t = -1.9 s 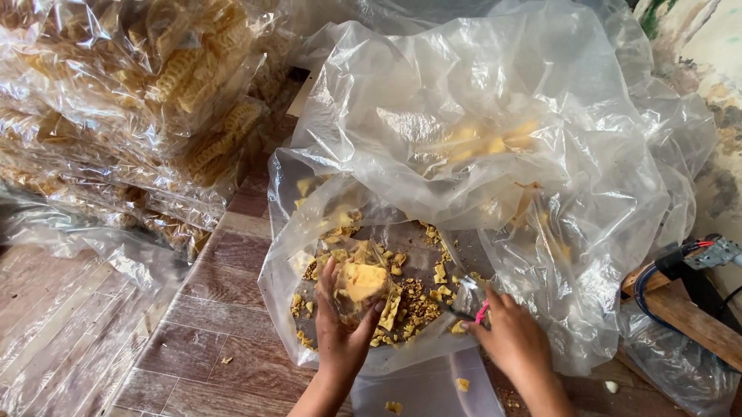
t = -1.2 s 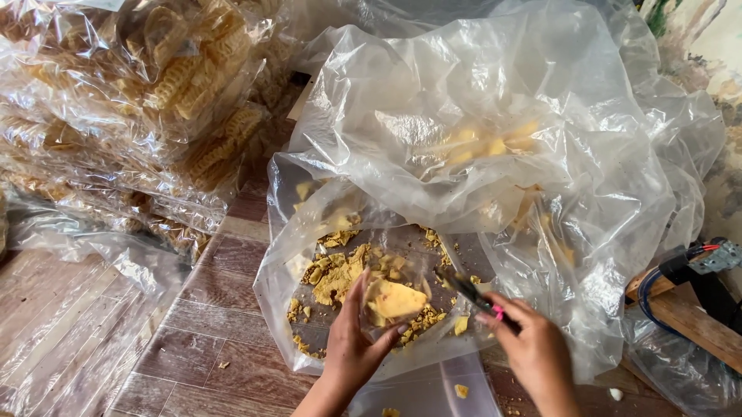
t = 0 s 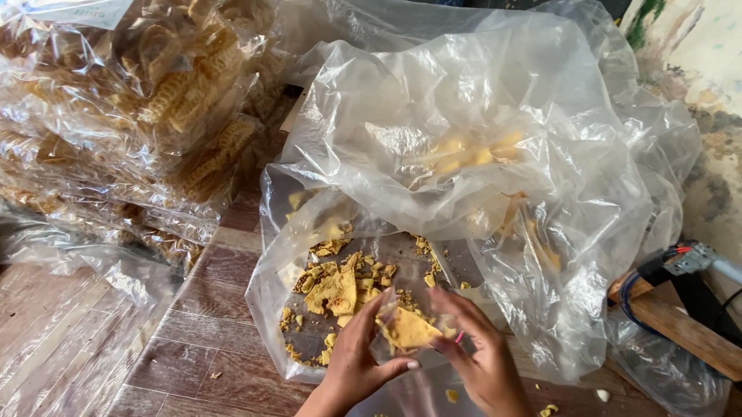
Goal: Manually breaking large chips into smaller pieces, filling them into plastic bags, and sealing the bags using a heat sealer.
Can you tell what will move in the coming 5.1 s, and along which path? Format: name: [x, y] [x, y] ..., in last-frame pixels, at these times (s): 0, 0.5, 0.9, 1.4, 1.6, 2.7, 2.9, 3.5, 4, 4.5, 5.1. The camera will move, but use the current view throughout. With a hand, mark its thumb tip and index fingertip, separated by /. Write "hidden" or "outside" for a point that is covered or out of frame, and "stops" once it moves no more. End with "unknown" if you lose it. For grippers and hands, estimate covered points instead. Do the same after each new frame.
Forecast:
small clear bag of chips: [409, 328] [452, 363] [516, 382] [588, 409] [608, 403] outside [655, 409] [736, 383] [735, 379] [698, 411] [539, 374]
left hand: [419, 367]/[388, 293] [451, 345]/[458, 323] [499, 332]/[509, 330] [586, 356]/[583, 361] [594, 344]/[585, 355] [637, 370]/[646, 359] [655, 364]/[666, 357] [724, 293]/[724, 298] [739, 293]/[728, 295] [673, 341]/[675, 347] [515, 334]/[518, 335]
right hand: [433, 339]/[434, 292] [487, 342]/[492, 344] [569, 366]/[570, 356] [649, 402]/[652, 402] [674, 394]/[691, 401] outside/[728, 392] outside outside outside outside [695, 389]/[677, 390]

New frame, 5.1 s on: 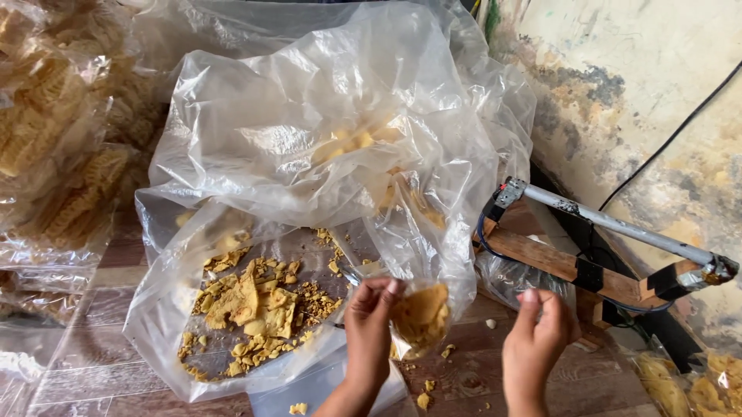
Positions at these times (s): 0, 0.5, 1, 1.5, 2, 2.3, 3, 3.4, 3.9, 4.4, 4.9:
metal tongs with pink band: [351, 290] [351, 290] [351, 290] [351, 290] [351, 290] [351, 290] [351, 290] [351, 290] [351, 290] [351, 290] [363, 312]
small clear bag of chips: [419, 319] [402, 325] [400, 343] [419, 351] hidden hidden hidden hidden hidden hidden hidden
small clear plastic bag: hidden hidden hidden hidden [349, 390] [347, 396] [337, 399] [335, 381] [339, 365] [332, 372] [217, 325]
left hand: [396, 291]/[398, 291] [366, 295]/[371, 296] [401, 324]/[394, 308] [408, 339]/[396, 304] [352, 412]/[351, 385] outside [363, 367]/[356, 357] [350, 364]/[350, 340] [301, 322]/[300, 358] [357, 381]/[343, 364] [232, 348]/[231, 326]
right hand: [530, 293]/[520, 298] [455, 319]/[465, 302] [423, 357]/[435, 321] [457, 352]/[461, 327] [643, 377]/[628, 377] [387, 379]/[409, 373] [383, 369]/[393, 362] [418, 348]/[409, 326] [434, 338]/[425, 328] [364, 386]/[375, 374] [357, 333]/[377, 285]

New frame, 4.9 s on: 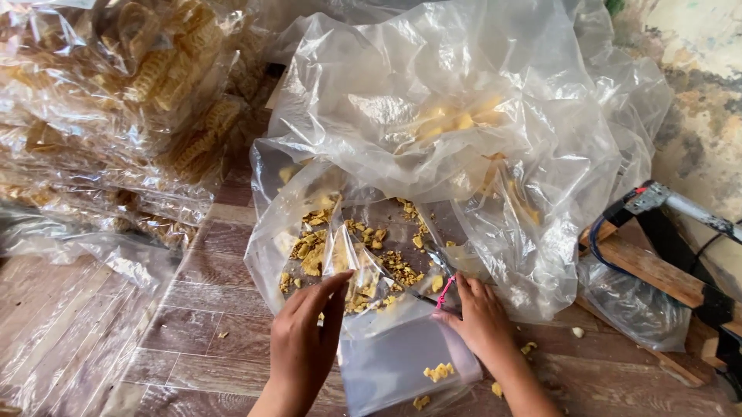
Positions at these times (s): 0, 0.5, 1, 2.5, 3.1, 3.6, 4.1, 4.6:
metal tongs with pink band: [443, 291] [434, 282] [446, 283] [443, 305] [431, 297] [379, 268] [454, 274] [460, 316]
small clear plastic bag: [351, 269] [323, 260] [322, 260] [334, 255] [339, 261] [317, 247] [332, 252] [333, 255]
large yellow chip: hidden [362, 275] [362, 275] [396, 286] [381, 270] [313, 244] hidden hidden
large ragged yellow chip: hidden hidden hidden hidden hidden [342, 264] [405, 220] [406, 269]
left hand: [343, 294]/[347, 275] [315, 280]/[318, 262] [314, 278]/[318, 261] [374, 281]/[376, 256] [380, 282]/[384, 258] [295, 238]/[301, 217] [342, 256]/[343, 233] [368, 272]/[367, 243]
right hand: [436, 309]/[460, 268] [436, 315]/[448, 259] [439, 316]/[458, 257] [459, 329]/[456, 302] [440, 321]/[443, 288] [414, 284]/[392, 253] [468, 307]/[460, 284] [480, 343]/[469, 320]

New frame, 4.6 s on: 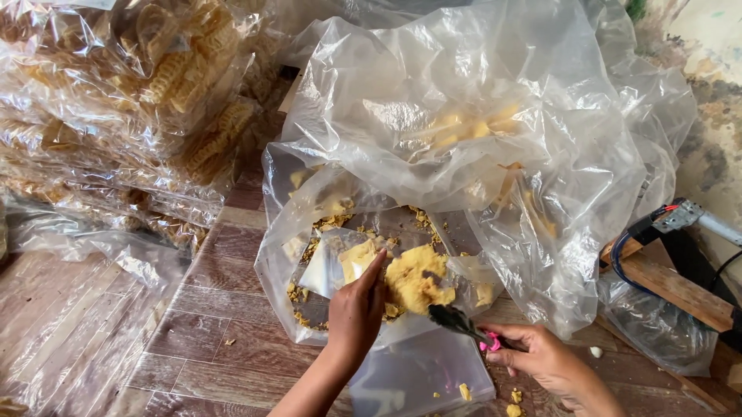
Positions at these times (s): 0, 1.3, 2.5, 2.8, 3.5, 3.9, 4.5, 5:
metal tongs with pink band: [475, 331] [444, 328] [413, 269] [384, 233] [429, 241] [437, 219] [455, 255] [422, 246]
small clear plastic bag: [348, 264] [384, 273] [315, 270] [316, 271] [326, 278] [341, 284] stops
large ragged yellow chip: [419, 279] [404, 279] [326, 285] [327, 287] [336, 292] [349, 300] [350, 301] [352, 306]
left hand: [381, 281]/[381, 252] [382, 297]/[392, 266] [275, 249]/[300, 241] [278, 250]/[302, 240] [286, 255]/[308, 243] [306, 260]/[326, 252] [307, 260]/[317, 253] [333, 271]/[335, 267]
right hand: [495, 361]/[483, 335] [461, 356]/[451, 336] [401, 293]/[428, 253] [376, 251]/[400, 217] [428, 253]/[439, 217] [454, 227]/[451, 207] [451, 270]/[457, 239] [421, 264]/[430, 234]

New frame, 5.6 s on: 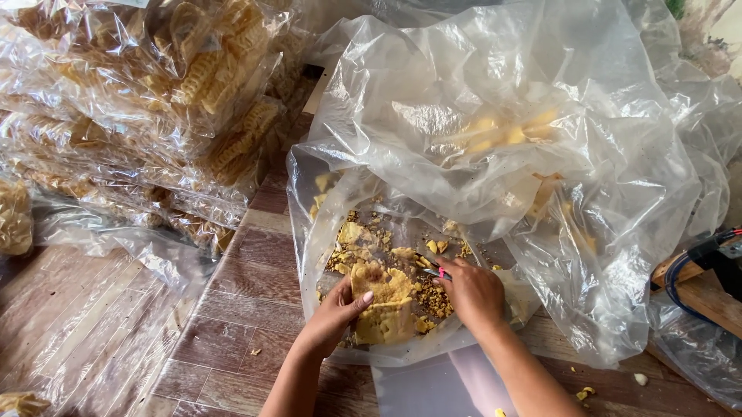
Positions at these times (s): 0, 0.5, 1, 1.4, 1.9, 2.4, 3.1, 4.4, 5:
metal tongs with pink band: [436, 270] [439, 224] [458, 223] [457, 244] [514, 176] [490, 260] [548, 247] [500, 263] [468, 299]
left hand: [373, 295]/[371, 272] [381, 313]/[372, 273] [384, 315]/[377, 271] [371, 295]/[368, 263] [379, 296]/[375, 266] [378, 296]/[375, 268] [376, 294]/[374, 267] [382, 298]/[379, 266] [355, 283]/[367, 265]
right hand: [440, 280]/[434, 257] [457, 248]/[451, 225] [472, 255]/[469, 216] [458, 264]/[469, 261] [502, 187]/[527, 174] [493, 281]/[508, 250] [544, 248]/[580, 243] [502, 284]/[513, 247] [477, 314]/[469, 287]

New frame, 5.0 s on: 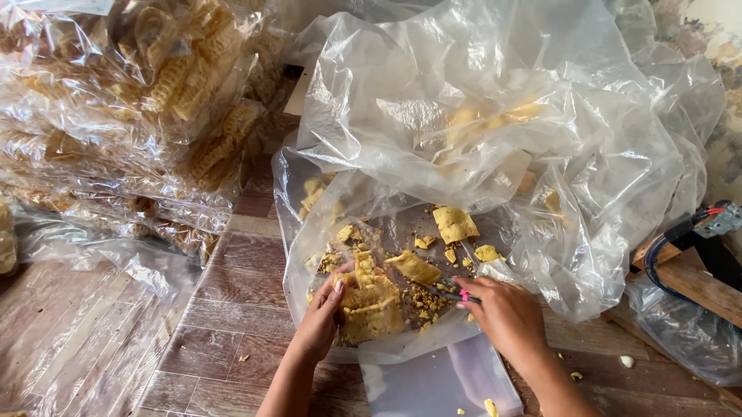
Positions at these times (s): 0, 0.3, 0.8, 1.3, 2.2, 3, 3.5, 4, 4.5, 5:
metal tongs with pink band: [456, 292] [481, 247] [419, 237] [460, 237] [457, 244] [476, 283] [476, 270] [467, 282] [484, 271] [482, 284]
small clear plastic bag: [369, 303] [363, 291] [373, 297] [375, 298] [383, 292] [393, 305] [405, 301] [405, 302] [408, 304] [409, 308]
large squarish yellow chip: [454, 224] [443, 209] [358, 212] [388, 224] [388, 269] [415, 290] [413, 285] [414, 284] [429, 283] [428, 299]
left hand: [341, 283]/[354, 265] [360, 300]/[348, 253] [385, 310]/[358, 251] [385, 312]/[364, 253] [391, 316]/[367, 254] [397, 319]/[387, 266] [379, 318]/[390, 277] [385, 314]/[386, 270] [385, 312]/[396, 288] [383, 308]/[392, 293]
right hand: [465, 306]/[456, 280] [493, 264]/[487, 237] [438, 259]/[425, 221] [482, 260]/[460, 227] [484, 264]/[458, 225] [499, 303]/[472, 267] [509, 285]/[480, 258] [500, 297]/[471, 267] [517, 277]/[484, 254] [521, 290]/[482, 266]

